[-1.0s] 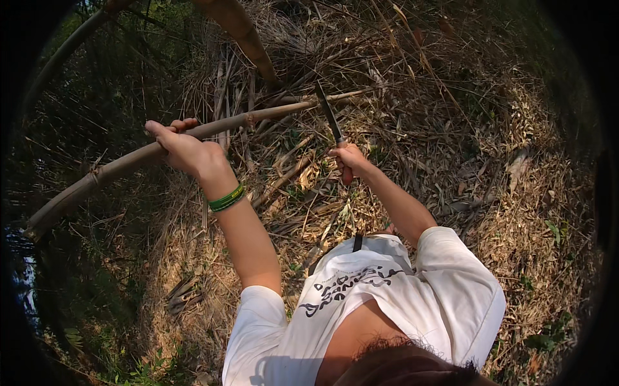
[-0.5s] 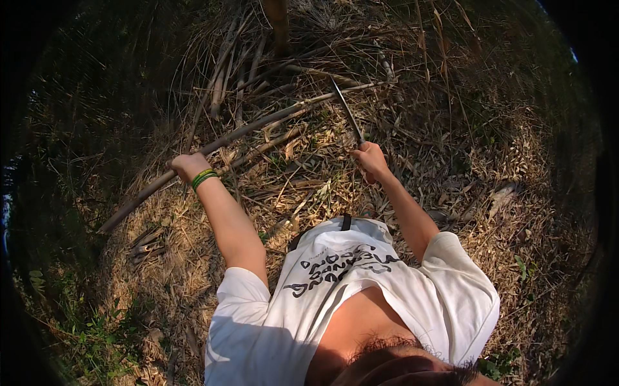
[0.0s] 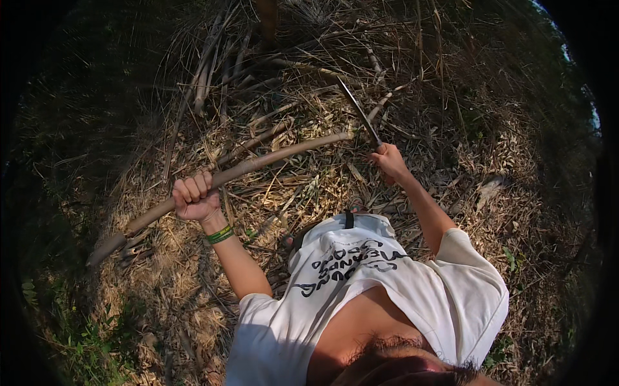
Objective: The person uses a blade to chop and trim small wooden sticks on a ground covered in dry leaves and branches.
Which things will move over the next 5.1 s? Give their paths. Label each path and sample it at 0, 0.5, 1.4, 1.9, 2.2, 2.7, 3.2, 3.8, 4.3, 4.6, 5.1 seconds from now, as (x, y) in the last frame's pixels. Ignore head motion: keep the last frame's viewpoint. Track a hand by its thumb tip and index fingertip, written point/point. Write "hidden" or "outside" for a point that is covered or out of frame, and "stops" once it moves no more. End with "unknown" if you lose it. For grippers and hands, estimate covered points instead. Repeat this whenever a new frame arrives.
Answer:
long curved bamboo stick: (242, 169) (250, 196) (202, 214) (232, 154) (201, 138) (302, 19) (423, 45) (371, 69) (187, 92) (163, 244) (215, 316)
machete with dark blade: (366, 123) (455, 60) (364, 192) (396, 128) (371, 162) (388, 181) (420, 143) (397, 147) (335, 186) (382, 207) (344, 191)
left hand: (168, 193)/(186, 201) (202, 242)/(217, 234) (199, 228)/(213, 220) (174, 152)/(187, 161) (159, 134)/(166, 126) outside unknown
right hand: (371, 156)/(383, 158) (403, 112)/(413, 122) (371, 202)/(378, 205) (373, 169)/(378, 181) (354, 192)/(355, 200) (382, 210)/(386, 213) (414, 171)/(417, 170) (411, 169)/(412, 168) (361, 199)/(365, 196) (385, 221)/(391, 221) (356, 204)/(361, 200)

